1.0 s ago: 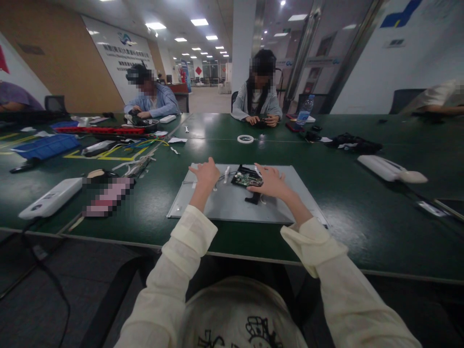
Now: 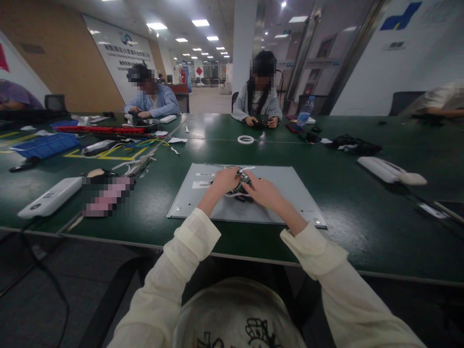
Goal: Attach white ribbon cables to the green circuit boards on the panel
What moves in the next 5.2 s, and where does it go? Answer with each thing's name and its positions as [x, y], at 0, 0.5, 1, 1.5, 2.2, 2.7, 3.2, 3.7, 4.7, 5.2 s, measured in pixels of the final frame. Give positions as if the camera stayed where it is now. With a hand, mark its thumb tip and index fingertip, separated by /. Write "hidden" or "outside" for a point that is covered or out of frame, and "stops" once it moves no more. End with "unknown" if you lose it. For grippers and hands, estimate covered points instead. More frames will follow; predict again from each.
green circuit board in black frame: [243, 183] [237, 186] [246, 189] [249, 191] [248, 191] stops
white ribbon cable: [236, 194] [215, 182] [232, 195] stops
gray cable with white strip: [248, 169] [258, 176] [269, 183] [266, 180] [265, 184] [265, 184] [267, 183] [268, 182] [265, 184] [265, 180]
left hand: [239, 177]/[239, 173] [246, 192]/[251, 175] [255, 203]/[256, 176] [259, 208]/[260, 179] [257, 207]/[262, 184] [260, 207]/[263, 181] [260, 202]/[260, 175] [258, 205]/[260, 177] [225, 165]/[230, 164] [228, 168]/[232, 167]
right hand: [245, 185]/[245, 171] [241, 191]/[235, 175] [274, 166]/[270, 161] [266, 177]/[269, 172] [269, 177]/[268, 178] [270, 178]/[269, 178] [269, 177]/[269, 177] [273, 176]/[272, 179] [271, 175]/[266, 175] [261, 182]/[264, 181]

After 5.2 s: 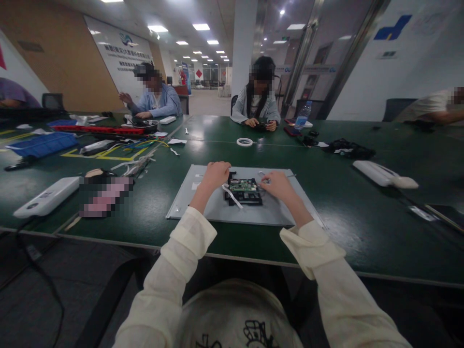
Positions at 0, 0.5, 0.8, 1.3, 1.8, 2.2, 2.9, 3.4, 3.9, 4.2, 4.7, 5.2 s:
gray cable with white strip: [264, 182] [258, 184] [258, 185] hidden hidden hidden [261, 183] [262, 179] [266, 177] [265, 169] [267, 170] [268, 176]
left hand: [228, 170]/[231, 169] [233, 173]/[233, 173] [234, 175]/[233, 177] [233, 175]/[233, 177] [232, 176]/[235, 177] [232, 176]/[235, 177] [235, 174]/[235, 177] [252, 176]/[256, 171] [265, 183]/[270, 183] [262, 178]/[264, 184] [257, 178]/[259, 176] [260, 199]/[257, 182]
right hand: [260, 183]/[262, 183] [258, 185]/[255, 183] [258, 185]/[257, 184] [258, 184]/[256, 185] [259, 185]/[255, 185] [259, 185]/[257, 186] [264, 180]/[262, 177] [269, 169]/[268, 166] [267, 162]/[268, 159] [271, 159]/[267, 154] [268, 163]/[264, 164] [269, 177]/[269, 180]

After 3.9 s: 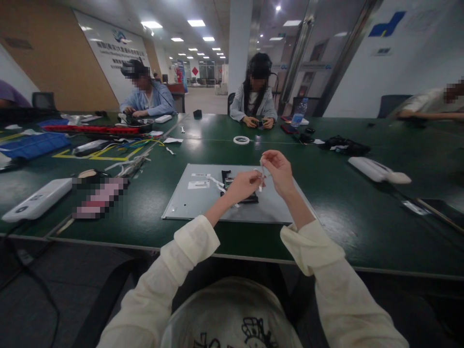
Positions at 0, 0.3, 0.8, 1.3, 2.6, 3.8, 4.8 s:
white ribbon cable: [221, 188] [221, 188] [221, 188] [221, 188] [221, 188] [227, 194] [227, 196]
gray cable with white strip: [262, 175] [261, 167] [263, 168] [265, 174] [270, 170] [252, 181] [248, 171]
left hand: [261, 181]/[266, 181] [258, 176]/[260, 182] [254, 176]/[255, 174] [256, 197]/[253, 181] [258, 201]/[259, 184] [217, 182]/[220, 181] [229, 179]/[230, 182]
right hand: [263, 160]/[264, 157] [266, 156]/[263, 152] [263, 161]/[260, 162] [265, 175]/[266, 178] [270, 178]/[271, 172] [250, 183]/[249, 178] [240, 180]/[242, 171]

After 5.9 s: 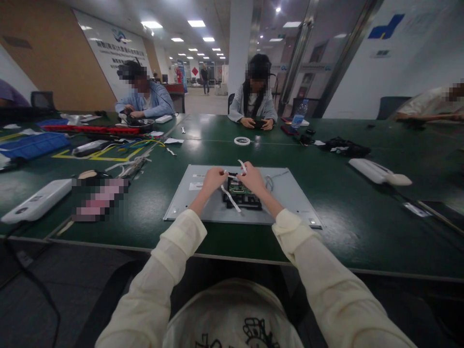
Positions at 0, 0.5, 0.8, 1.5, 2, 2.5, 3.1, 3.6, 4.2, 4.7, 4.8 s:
left hand: [226, 173]/[224, 180] [226, 176]/[224, 181] [226, 176]/[223, 181] [225, 179]/[224, 181] [222, 180]/[220, 181] [217, 180]/[217, 181] [225, 185]/[222, 189] [225, 186]/[224, 184] [231, 184]/[229, 182] [234, 186]/[233, 184] [234, 186]/[233, 184]
right hand: [240, 175]/[241, 170] [239, 177]/[241, 172] [238, 178]/[241, 173] [236, 180]/[240, 174] [240, 179]/[242, 172] [247, 176]/[246, 170] [252, 173]/[251, 167] [250, 174]/[250, 169] [250, 174]/[250, 169] [249, 177]/[249, 170] [248, 179]/[248, 171]

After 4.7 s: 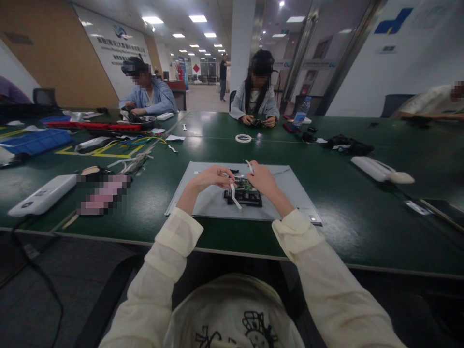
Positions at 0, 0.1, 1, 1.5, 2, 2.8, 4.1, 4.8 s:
gray cable with white strip: [249, 165] [249, 165] [242, 175] [240, 176] [234, 179] [234, 200] stops
left hand: [235, 183]/[234, 181] [235, 183]/[235, 181] [232, 185]/[232, 181] [230, 185]/[232, 182] [227, 187]/[232, 183] [227, 185]/[228, 184] [227, 184]/[226, 186] [226, 186]/[226, 187]
right hand: [250, 174]/[250, 167] [249, 176]/[250, 168] [248, 178]/[247, 168] [247, 178]/[246, 167] [236, 191]/[232, 186] [241, 211]/[236, 208] [241, 213]/[238, 208] [240, 215]/[237, 209]

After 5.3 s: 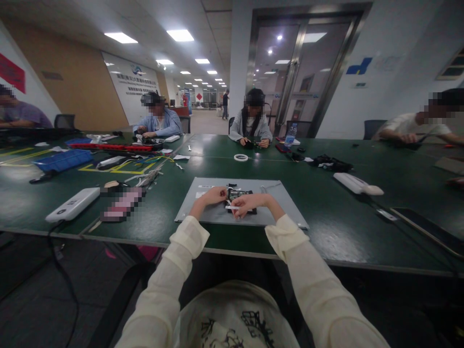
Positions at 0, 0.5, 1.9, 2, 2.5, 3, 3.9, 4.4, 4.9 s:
gray cable with white strip: [233, 208] [233, 208] [256, 189] [257, 188] [257, 188] [258, 192] [257, 191] [252, 196] [253, 198]
right hand: [237, 218]/[235, 215] [237, 218]/[235, 214] [257, 191]/[252, 190] [258, 191]/[253, 189] [259, 191]/[257, 185] [260, 192]/[257, 188] [261, 192]/[258, 188] [254, 194]/[252, 192] [256, 198]/[256, 198]

